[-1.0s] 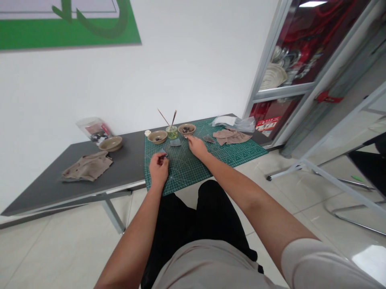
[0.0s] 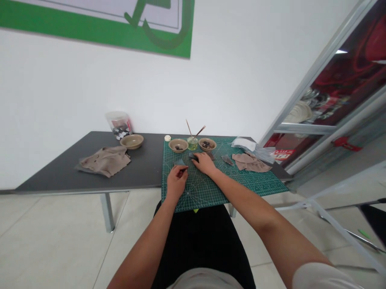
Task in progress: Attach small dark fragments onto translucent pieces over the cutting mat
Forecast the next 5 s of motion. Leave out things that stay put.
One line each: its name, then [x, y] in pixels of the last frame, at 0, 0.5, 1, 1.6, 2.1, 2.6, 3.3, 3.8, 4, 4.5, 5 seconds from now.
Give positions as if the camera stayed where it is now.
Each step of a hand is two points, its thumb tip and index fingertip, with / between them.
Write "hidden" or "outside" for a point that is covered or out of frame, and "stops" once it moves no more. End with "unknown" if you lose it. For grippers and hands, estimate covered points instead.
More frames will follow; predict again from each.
small dark wooden piece: [182, 171] [181, 169] [185, 167] [187, 171] [188, 170] stops
pale grey sandpaper square: [193, 156] [202, 163] [201, 165] [197, 167] [198, 168] [198, 167] [198, 167] stops
left hand: [186, 171]/[188, 168] [185, 169]/[184, 167] [191, 171]/[188, 164] [194, 174]/[192, 170] [193, 174]/[190, 172] [195, 177]/[193, 175] [193, 175]/[192, 172] [194, 175]/[192, 173] [193, 173]/[191, 170] stops
right hand: [193, 159]/[193, 154] [201, 165]/[201, 164] [201, 168]/[200, 167] [197, 172]/[196, 170] [197, 175]/[196, 170] [197, 173]/[196, 170] [196, 173]/[196, 170] [196, 173]/[197, 170] [197, 172]/[197, 170] [197, 170]/[199, 169] [199, 169]/[200, 168]

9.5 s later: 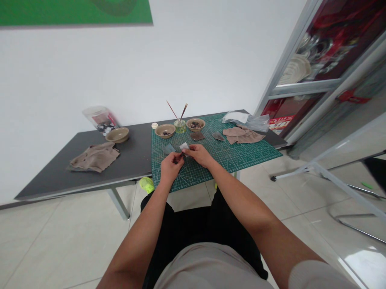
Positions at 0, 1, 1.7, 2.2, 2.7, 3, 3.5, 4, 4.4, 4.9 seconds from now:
right hand: [182, 151]/[183, 153] [183, 154]/[183, 152] [181, 157]/[183, 158] [181, 157]/[182, 158] [183, 157]/[184, 156] [182, 159]/[183, 158] [184, 158]/[184, 157] [183, 157]/[183, 155] [183, 160]/[183, 158] [183, 153]/[184, 154]

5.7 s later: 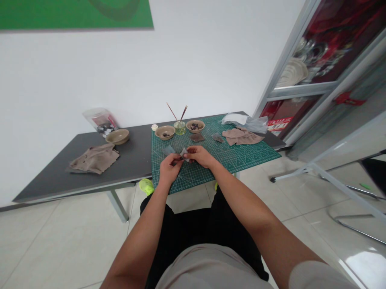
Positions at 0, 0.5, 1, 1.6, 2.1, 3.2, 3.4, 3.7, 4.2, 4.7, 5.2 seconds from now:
small dark wooden piece: [177, 160] [176, 160] [170, 156] [171, 161] [171, 161] [165, 160] [161, 159] [161, 157] [170, 155] [175, 158] [174, 157]
pale grey sandpaper square: [184, 152] [183, 150] [185, 146] [179, 143] hidden hidden hidden [178, 143] stops
blue-grey sandpaper square: [169, 149] [169, 149] [169, 149] [169, 149] [169, 149] [167, 147] [165, 146] [162, 145] [175, 149] [185, 151] [182, 153]
left hand: [182, 160]/[181, 159] [182, 160]/[178, 160] [173, 156]/[169, 153] [173, 160]/[174, 159] [175, 160]/[176, 158] [169, 158]/[167, 157] [165, 157]/[161, 157] [164, 156]/[161, 153] [175, 156]/[172, 151] [179, 159]/[180, 155] [179, 157]/[178, 157]
right hand: [183, 156]/[184, 155] [182, 154]/[184, 153] [182, 152]/[186, 145] [177, 145]/[176, 143] [174, 150]/[170, 146] [168, 153]/[169, 154] [163, 152]/[162, 152] [168, 142]/[167, 143] [175, 153]/[173, 150] [180, 156]/[182, 154] [182, 155]/[186, 152]

